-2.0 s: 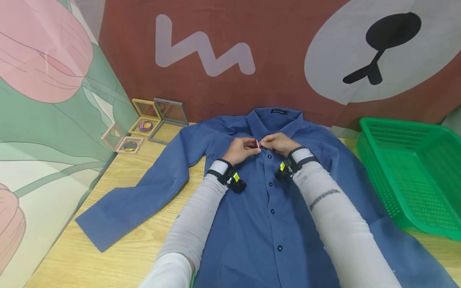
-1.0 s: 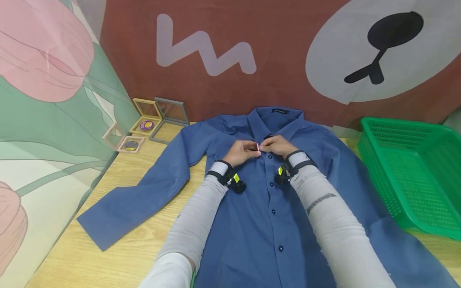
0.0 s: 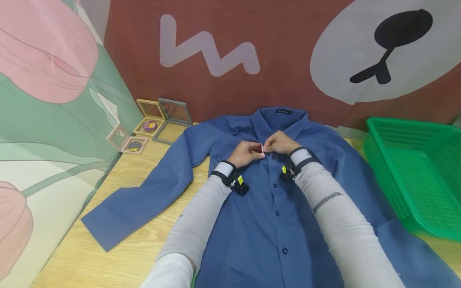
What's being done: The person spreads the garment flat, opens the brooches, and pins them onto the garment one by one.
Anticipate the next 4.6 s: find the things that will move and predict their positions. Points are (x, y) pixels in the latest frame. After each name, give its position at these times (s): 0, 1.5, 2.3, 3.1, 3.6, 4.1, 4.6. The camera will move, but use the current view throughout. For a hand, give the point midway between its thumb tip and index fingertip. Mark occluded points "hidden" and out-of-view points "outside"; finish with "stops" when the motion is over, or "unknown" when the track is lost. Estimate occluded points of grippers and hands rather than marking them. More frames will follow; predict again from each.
left hand: (267, 150) (266, 152) (259, 152) (237, 163) (227, 148) (198, 137) (173, 134)
right hand: (266, 150) (282, 149) (282, 147) (284, 148) (286, 153) stops

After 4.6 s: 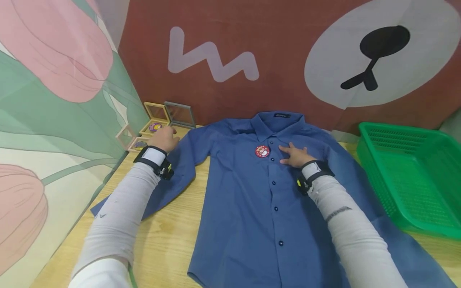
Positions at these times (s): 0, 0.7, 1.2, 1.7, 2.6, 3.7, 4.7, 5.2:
gray and yellow round pin badge: (139, 144) (139, 144) (139, 144) (144, 144) (142, 144) (151, 140) (177, 125) (200, 128)
left hand: (178, 135) (144, 140) (144, 144) (141, 144) (136, 141) (145, 137) (173, 122) (197, 123)

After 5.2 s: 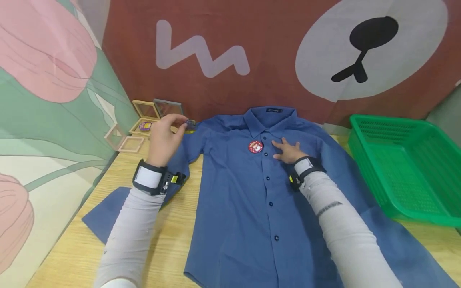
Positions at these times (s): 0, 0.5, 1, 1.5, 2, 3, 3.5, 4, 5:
gray and yellow round pin badge: (190, 126) (210, 132) (224, 134) (241, 139) (254, 146) (275, 163) (279, 166) (286, 155) (270, 154)
left hand: (187, 121) (209, 127) (222, 129) (239, 134) (252, 141) (271, 159) (277, 162) stops
right hand: (276, 148) (276, 149) (282, 145) (289, 138) (289, 136) (284, 164) (286, 168) (294, 155) (276, 159)

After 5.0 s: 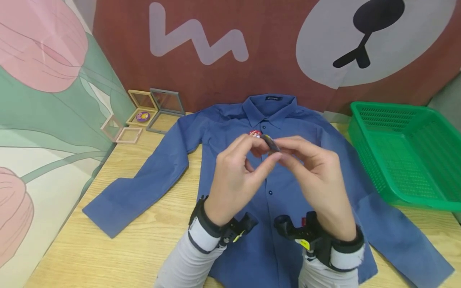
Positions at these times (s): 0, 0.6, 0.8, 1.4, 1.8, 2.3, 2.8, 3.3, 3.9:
gray and yellow round pin badge: (270, 144) (268, 144) (267, 144) (262, 141) (265, 140) (265, 140) (262, 149) (259, 157) (268, 155)
left hand: (276, 155) (275, 154) (274, 154) (262, 153) (260, 150) (260, 150) (260, 136) (258, 145) (264, 148)
right hand: (277, 149) (274, 149) (274, 149) (277, 140) (276, 143) (268, 151) (265, 157) (261, 164) (274, 158)

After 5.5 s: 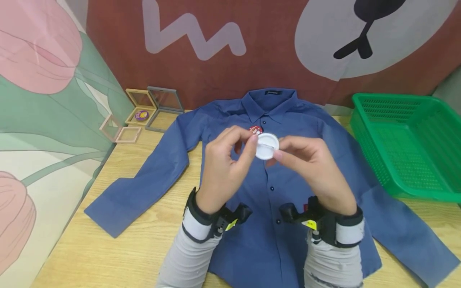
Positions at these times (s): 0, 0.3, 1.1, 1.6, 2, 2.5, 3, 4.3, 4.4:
gray and yellow round pin badge: (267, 146) (271, 144) (271, 142) (274, 142) (272, 141) (269, 141) (271, 139) (263, 137) (262, 136)
left hand: (259, 140) (261, 142) (262, 145) (264, 145) (263, 144) (261, 142) (268, 138) stops
right hand: (272, 154) (279, 147) (274, 142) (275, 140) (274, 140) (273, 140) (276, 139) (266, 137) (266, 136)

